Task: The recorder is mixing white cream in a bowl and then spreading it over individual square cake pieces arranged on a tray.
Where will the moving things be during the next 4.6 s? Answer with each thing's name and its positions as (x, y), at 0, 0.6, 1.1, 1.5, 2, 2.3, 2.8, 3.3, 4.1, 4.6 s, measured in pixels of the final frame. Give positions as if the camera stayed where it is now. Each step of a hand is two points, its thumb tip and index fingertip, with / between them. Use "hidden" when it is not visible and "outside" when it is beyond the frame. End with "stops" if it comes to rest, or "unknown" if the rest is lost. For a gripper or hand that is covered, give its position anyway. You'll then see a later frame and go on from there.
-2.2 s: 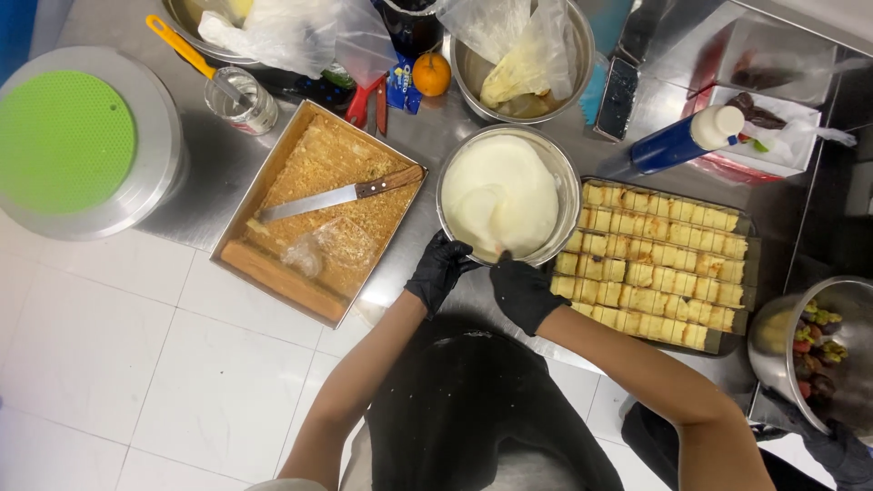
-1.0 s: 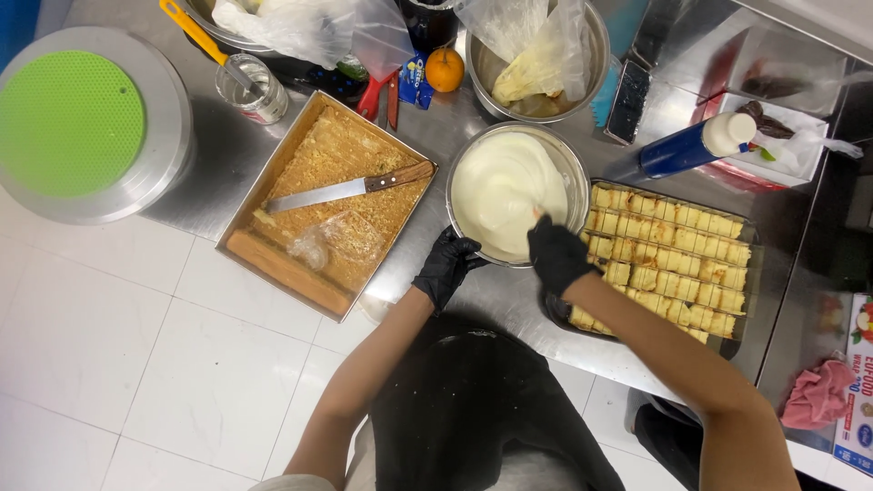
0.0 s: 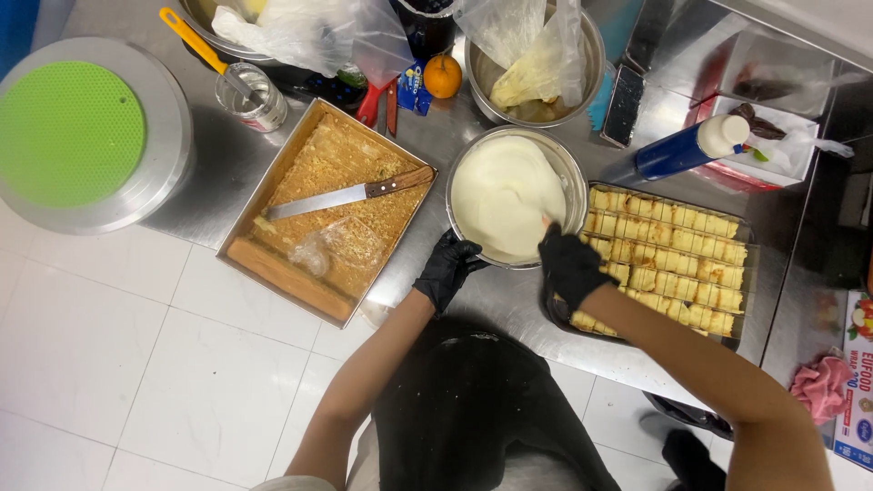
white spatula with orange handle: (546, 222) (564, 242) (566, 203) (545, 259) (517, 256) (520, 235) (559, 177) (500, 254) (531, 205) (525, 241)
right hand: (561, 232)/(558, 216) (588, 252)/(597, 257) (580, 231)/(580, 207) (578, 278)/(588, 286) (541, 274)/(535, 269) (553, 261)/(541, 247) (579, 204)/(580, 197) (524, 266)/(514, 276) (555, 241)/(542, 212) (531, 239)/(528, 222)

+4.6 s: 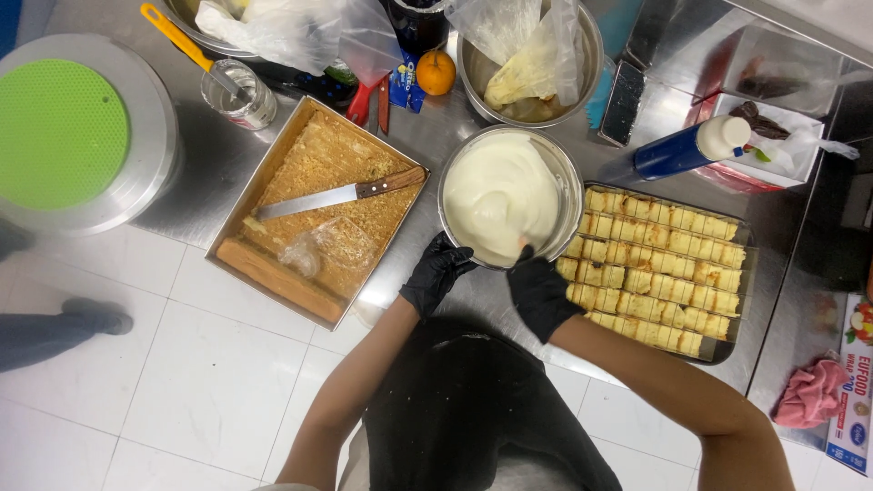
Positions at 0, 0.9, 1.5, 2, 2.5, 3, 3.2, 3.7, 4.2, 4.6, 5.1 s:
steel bowl of white cream: (510, 196) (509, 197) (510, 199) (514, 219) (512, 215) (508, 214) (507, 212) stops
white spatula with orange handle: (521, 241) (510, 197) (512, 260) (512, 255) (481, 245) (527, 222) (490, 233) (501, 166) (492, 207) (514, 149) (504, 166)
left hand: (468, 252)/(465, 229) (471, 245)/(471, 232) (474, 248)/(468, 254) (471, 265)/(477, 239) (469, 258)/(476, 254) (470, 256)/(479, 246) (467, 255)/(478, 248) stops
right hand: (527, 240)/(525, 222) (530, 192)/(540, 191) (541, 273)/(541, 286) (546, 303)/(541, 268) (494, 274)/(479, 263) (560, 232)/(540, 229) (510, 239)/(516, 260) (523, 152)/(516, 173) (515, 204)/(510, 221) (539, 119)/(532, 131) (545, 156)/(536, 172)

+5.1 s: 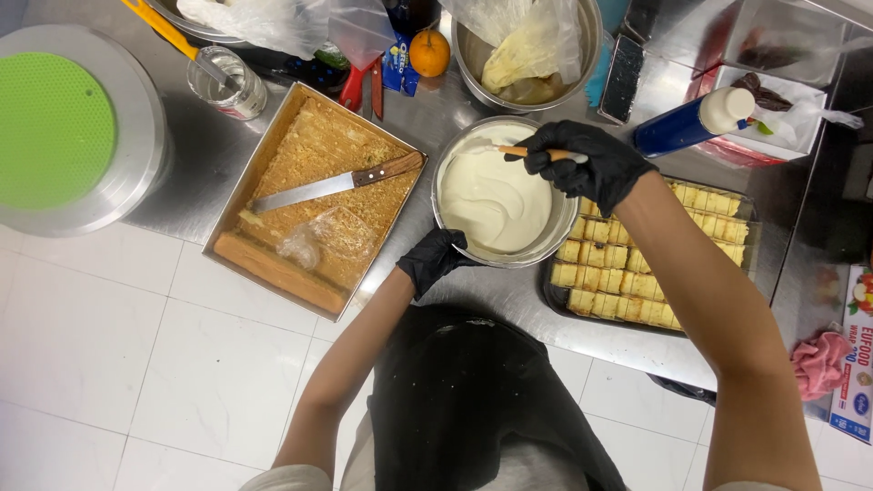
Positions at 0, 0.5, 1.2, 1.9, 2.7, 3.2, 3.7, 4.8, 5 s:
white spatula with orange handle: (502, 149) (516, 113) (504, 163) (575, 173) (578, 191) (491, 230) (539, 233) (500, 185) (508, 200)
left hand: (464, 234)/(469, 235) (465, 235)/(470, 234) (465, 238)/(467, 239) (465, 236)/(467, 239) (464, 240)/(470, 237) (460, 257)/(460, 228) (454, 255)/(445, 243) (437, 237)/(430, 226) (434, 234)/(431, 224)
right hand: (544, 137)/(535, 154) (556, 68)/(565, 75) (535, 168)/(527, 152) (623, 147)/(620, 151) (617, 204)/(618, 200) (519, 235)/(503, 246) (573, 278)/(567, 242) (535, 206)/(521, 186) (559, 208)/(537, 197)

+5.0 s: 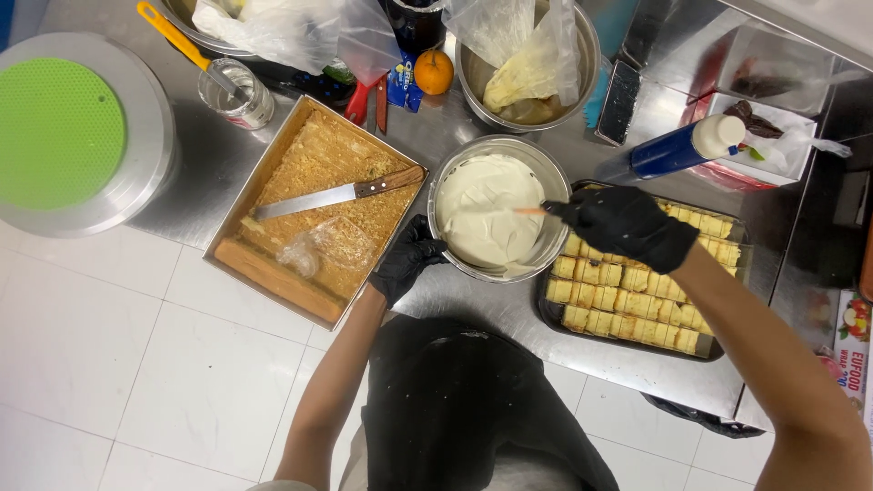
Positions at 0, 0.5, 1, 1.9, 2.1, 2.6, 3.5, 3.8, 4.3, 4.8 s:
white spatula with orange handle: (518, 210) (528, 233) (515, 206) (493, 268) (519, 233) (473, 253) (501, 253) (483, 264) (489, 258) (511, 246)
left hand: (443, 242)/(440, 232) (439, 238)/(432, 226) (446, 238)/(449, 224) (449, 255)/(465, 252) (451, 256)/(464, 252) (452, 249)/(452, 256) (455, 251)/(456, 255) (454, 252)/(459, 249) (453, 254)/(465, 247) (454, 250)/(467, 250)
right hand: (568, 219)/(546, 207) (549, 229)/(570, 239) (555, 202)/(526, 200) (500, 299)/(498, 268) (515, 270)/(518, 243) (492, 269)/(496, 241) (519, 241)/(526, 225) (506, 264)/(508, 248) (523, 253)/(530, 233) (516, 233)/(520, 226)

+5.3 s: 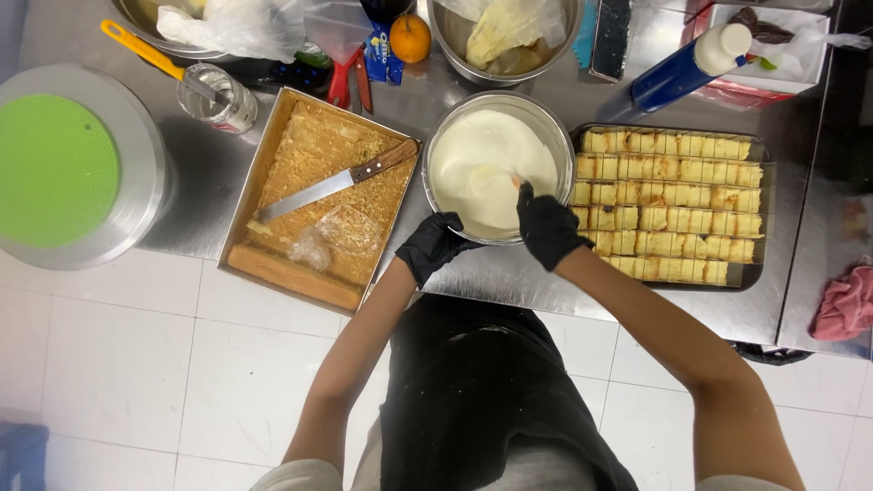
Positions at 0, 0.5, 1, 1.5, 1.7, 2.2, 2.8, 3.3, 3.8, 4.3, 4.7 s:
white spatula with orange handle: (517, 181) (495, 189) (501, 229) (505, 167) (508, 211) (549, 177) (521, 218) (489, 194) (480, 227) (513, 178) (498, 228)
right hand: (507, 228)/(503, 206) (512, 211)/(513, 205) (524, 206)/(526, 230) (522, 186)/(524, 180) (516, 207)/(525, 214) (556, 178)/(584, 179) (536, 246)/(523, 214) (500, 237)/(494, 208) (506, 229)/(513, 214) (510, 219)/(505, 193) (518, 245)/(520, 220)

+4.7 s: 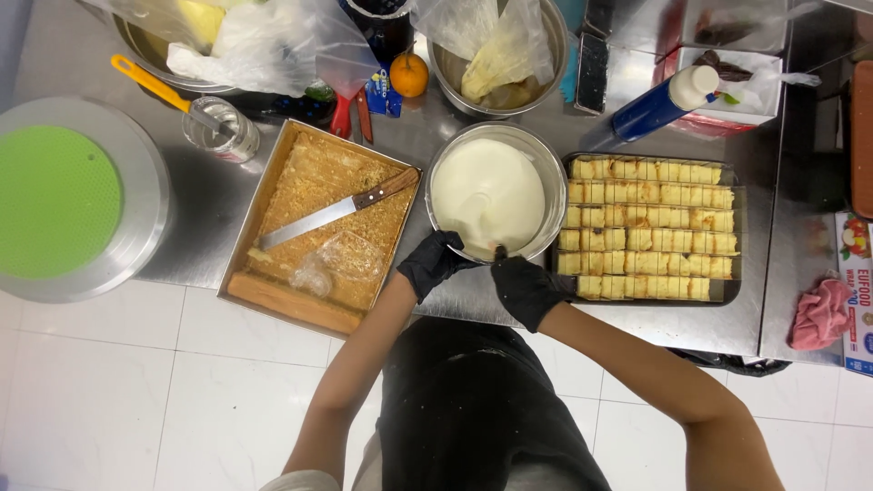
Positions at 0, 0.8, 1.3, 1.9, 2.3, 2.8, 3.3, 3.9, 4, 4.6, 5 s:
steel bowl of white cream: (495, 194) (490, 197) (483, 200) (557, 212) (604, 207) (597, 210) (604, 208) (606, 202) (608, 202) (601, 201) (593, 198)
white spatula with orange handle: (492, 244) (500, 204) (492, 254) (644, 230) (708, 231) (685, 250) (673, 270) (682, 269) (686, 257) (684, 275) (682, 270)
left hand: (458, 237)/(464, 243) (453, 239)/(451, 249) (447, 250)/(432, 219) (509, 268)/(497, 229) (546, 270)/(536, 210) (545, 271)/(531, 211) (556, 270)/(539, 208) (558, 267)/(546, 205) (561, 268)/(547, 206) (553, 267)/(541, 207) (551, 264)/(530, 208)
right hand: (512, 259)/(513, 236) (516, 219)/(507, 198) (516, 272)/(514, 245) (679, 252)/(669, 233) (751, 268)/(737, 234) (731, 294)/(720, 264) (723, 307)/(703, 290) (732, 312)/(716, 286) (732, 298)/(720, 274) (736, 312)/(719, 292) (736, 305)/(718, 284)

